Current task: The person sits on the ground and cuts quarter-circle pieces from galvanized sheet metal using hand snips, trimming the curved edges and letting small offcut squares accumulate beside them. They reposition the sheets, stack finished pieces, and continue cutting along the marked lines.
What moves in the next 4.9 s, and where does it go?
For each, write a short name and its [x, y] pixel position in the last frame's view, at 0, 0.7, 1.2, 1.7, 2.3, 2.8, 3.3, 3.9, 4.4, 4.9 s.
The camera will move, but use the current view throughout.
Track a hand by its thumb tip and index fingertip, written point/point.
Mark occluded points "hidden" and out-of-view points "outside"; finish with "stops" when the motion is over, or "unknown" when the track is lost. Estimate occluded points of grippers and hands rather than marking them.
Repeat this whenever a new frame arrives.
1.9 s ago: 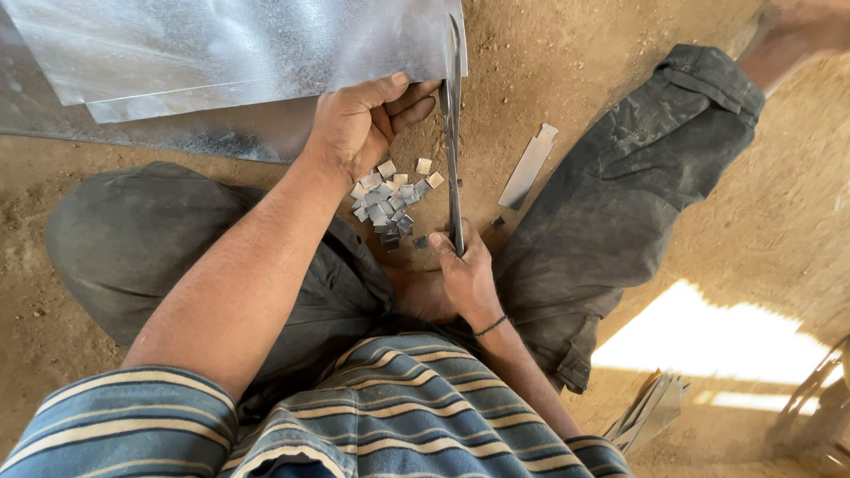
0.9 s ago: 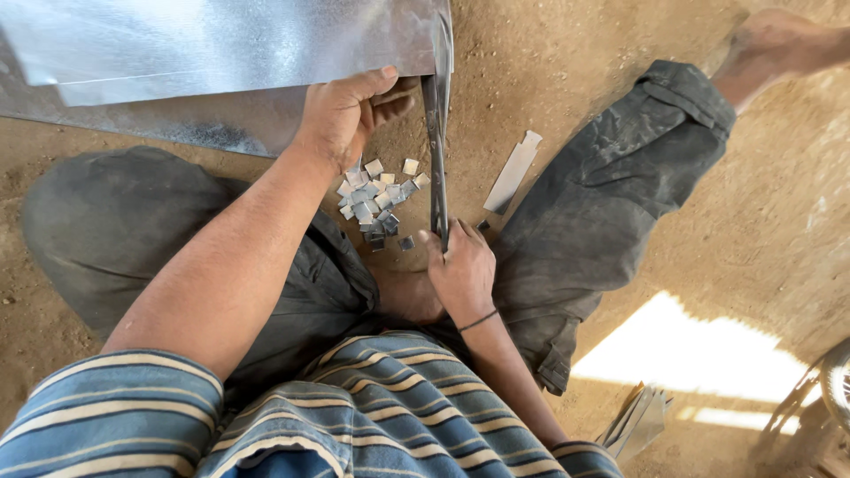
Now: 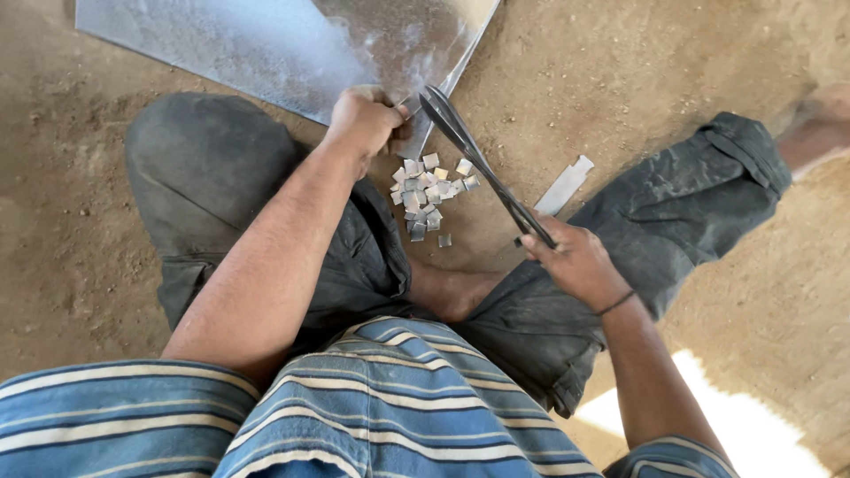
metal hand snips: [481, 162] [451, 152] [450, 151] [449, 151] [448, 149] [444, 146] [434, 139] [426, 134] [459, 213] [516, 218]
quarter-circle metal sheet with notched corners: [405, 37] [409, 73] [408, 80] [405, 82] [403, 81] [407, 75] [398, 54] [387, 35] outside outside
left hand: [409, 107]/[405, 111] [403, 111]/[403, 121] [403, 111]/[403, 121] [403, 111]/[402, 122] [403, 111]/[412, 122] [402, 109]/[412, 120] [403, 116]/[408, 127] [411, 150]/[411, 156] [386, 23]/[389, 49] outside
right hand: [527, 243]/[528, 226] [495, 229]/[498, 202] [494, 228]/[498, 205] [494, 228]/[500, 206] [488, 221]/[504, 225] [480, 221]/[504, 225] [474, 215]/[487, 224] [481, 218]/[479, 198] [485, 298]/[478, 280] [494, 287]/[492, 259]

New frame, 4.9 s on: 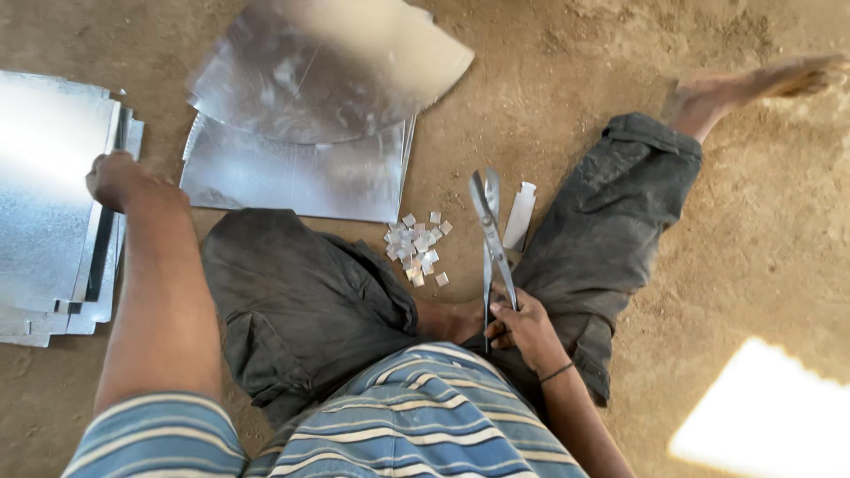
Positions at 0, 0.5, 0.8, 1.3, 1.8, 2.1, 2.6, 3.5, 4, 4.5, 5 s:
metal hand snips: [493, 246] [491, 241] [490, 240] [436, 228] [425, 221] [423, 217] [429, 218] [428, 223] [455, 237] [430, 218] [413, 210]
quarter-circle metal sheet with notched corners: [325, 69] [323, 65] [312, 73] [274, 112] [311, 158] [320, 168] [336, 172] [347, 179] [355, 146] [367, 158] [368, 174]
left hand: [163, 138]/[178, 127] [429, 93]/[440, 100] [390, 74]/[404, 80] [370, 168]/[376, 172] [380, 173]/[383, 172] [379, 172]/[383, 172] [379, 173]/[386, 175] [384, 184]/[390, 188] [351, 162]/[350, 163] [363, 185]/[362, 186] [366, 192]/[371, 196]
right hand: [496, 306]/[490, 289] [494, 302]/[490, 287] [492, 300]/[488, 287] [452, 301]/[456, 277] [438, 291]/[442, 257] [434, 288]/[441, 255] [439, 285]/[445, 290] [435, 293]/[444, 289] [482, 307]/[481, 284] [483, 258]/[474, 239] [466, 250]/[454, 225]

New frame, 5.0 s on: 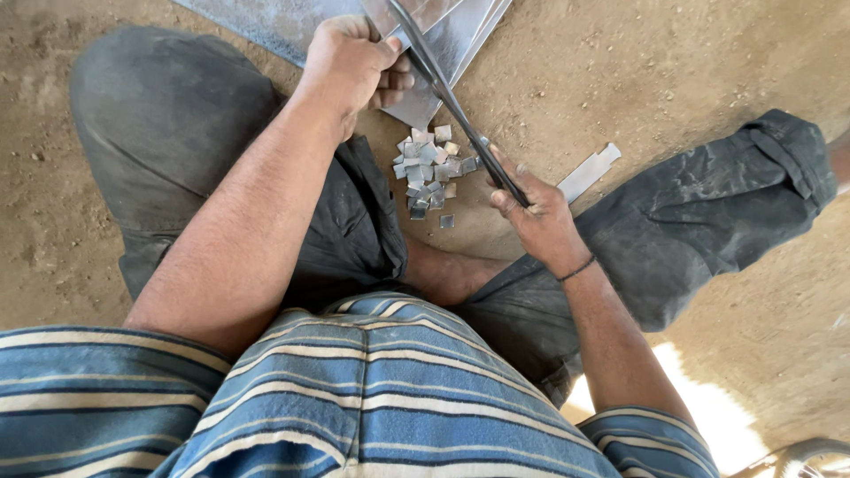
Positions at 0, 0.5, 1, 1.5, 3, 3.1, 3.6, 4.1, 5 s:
metal hand snips: [452, 100] [451, 101] [451, 97] [452, 96] [576, 192] [580, 196] [590, 245] [559, 194] [529, 170]
quarter-circle metal sheet with notched corners: [412, 13] [401, 27] [404, 24] [406, 18] outside outside outside outside outside
left hand: [395, 38]/[400, 51] [398, 42]/[405, 56] [395, 40]/[403, 54] [398, 37]/[409, 55] [436, 96]/[415, 82] [428, 76]/[408, 66] outside outside [389, 62]/[396, 63]
right hand: [495, 197]/[497, 153] [495, 195]/[494, 152] [490, 182]/[504, 177] [482, 181]/[498, 183] [518, 231]/[522, 204] [521, 228]/[520, 206] [536, 226]/[531, 212] [502, 200]/[488, 203] [483, 196]/[487, 171]

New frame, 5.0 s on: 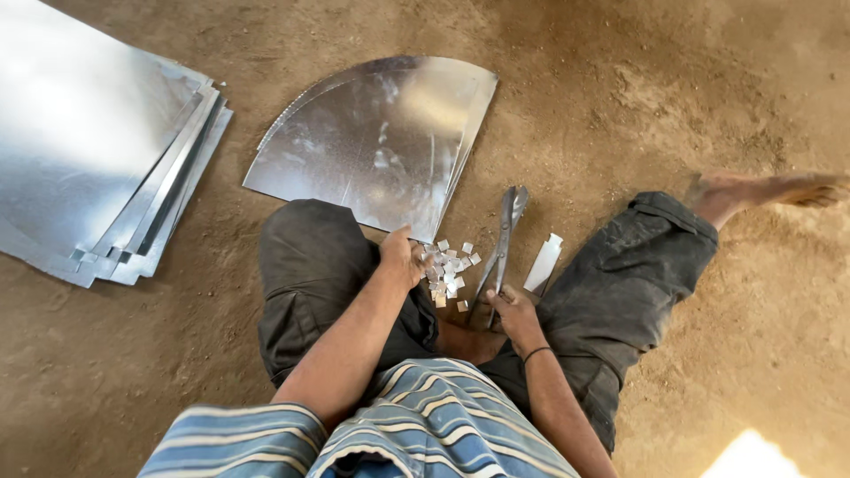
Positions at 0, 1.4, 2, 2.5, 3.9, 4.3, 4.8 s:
metal hand snips: [502, 246] [493, 224] stops
quarter-circle galvanized metal sheet: [385, 146] [206, 245] [198, 189] [204, 195] [280, 228] [283, 235] [282, 246]
left hand: [412, 220]/[415, 227] [358, 314]/[341, 256] [354, 302]/[336, 242] [361, 301]/[340, 237] [307, 257]/[304, 274] [337, 267]/[345, 271] [362, 276]/[365, 266]
right hand: [486, 283]/[485, 274] [351, 207]/[377, 203] [352, 216]/[368, 235] [337, 191]/[348, 208] [394, 226]/[407, 219] [382, 234]/[395, 222] [436, 242]/[444, 232]

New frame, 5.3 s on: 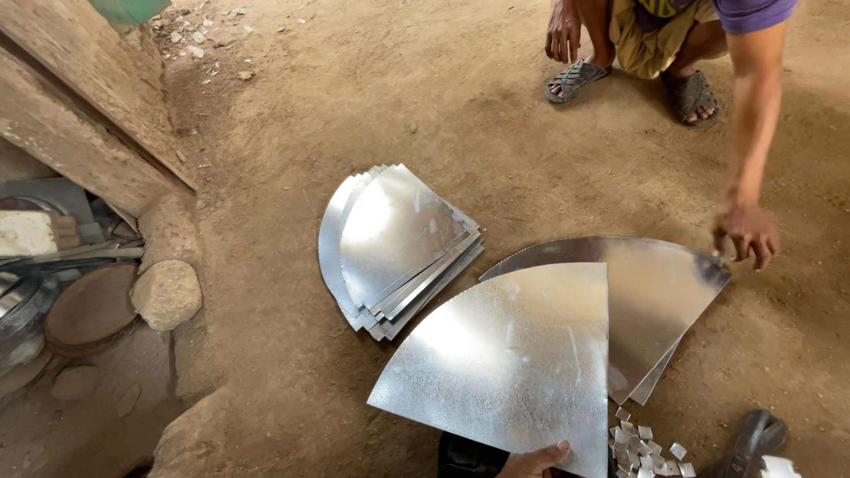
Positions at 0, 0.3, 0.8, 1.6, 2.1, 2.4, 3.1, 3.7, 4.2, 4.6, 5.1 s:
metal hand snips: [750, 445] [750, 445] [750, 445] [750, 445] [750, 445] [750, 445] [750, 445] [750, 445] [750, 445] [750, 445] [741, 459]
quarter-circle galvanized metal sheet: [511, 361] [511, 360] [513, 354] [502, 362] [501, 359] [499, 362] [493, 351] [498, 355] [498, 353] [554, 326] [598, 301]
notched metal template strip: [778, 469] [690, 457] outside [618, 463] outside outside outside outside outside outside outside
left hand: [570, 437]/[580, 423] [567, 442]/[575, 425] [572, 436]/[582, 424] [585, 461]/[604, 473] [582, 458]/[609, 476] [578, 436]/[613, 455] [570, 419]/[602, 439] [577, 432]/[601, 437] [573, 430]/[596, 435] [615, 405]/[626, 414] [656, 372]/[663, 384]
right hand: [694, 438]/[706, 430] [680, 439]/[688, 427] [648, 458]/[652, 442] [626, 468]/[609, 451] outside/[609, 469] outside [587, 456]/[604, 457] [649, 468]/[657, 458] [635, 448]/[616, 434] outside outside

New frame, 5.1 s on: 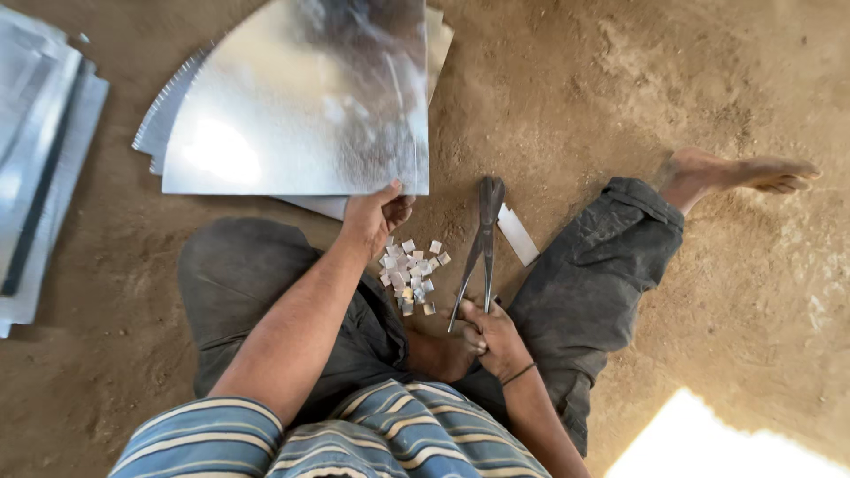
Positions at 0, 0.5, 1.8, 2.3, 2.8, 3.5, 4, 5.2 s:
metal hand snips: [483, 242] [440, 239] [444, 230] [443, 228] [447, 257] [418, 210] stops
quarter-circle galvanized metal sheet: [312, 106] [313, 158] [319, 184] [325, 181] [375, 157] [414, 144] [412, 150] [412, 157]
left hand: [400, 175]/[409, 183] [421, 181]/[426, 188] [423, 190]/[430, 196] [424, 182]/[431, 187] [427, 189]/[426, 184] [380, 176]/[386, 180] [385, 177]/[391, 183] [386, 178]/[395, 185]
right hand: [465, 301]/[461, 298] [440, 335]/[444, 302] [433, 313]/[437, 318] [432, 311]/[435, 325] [455, 355]/[453, 326] [452, 285]/[449, 265] [453, 288]/[452, 266] [452, 275]/[461, 284]

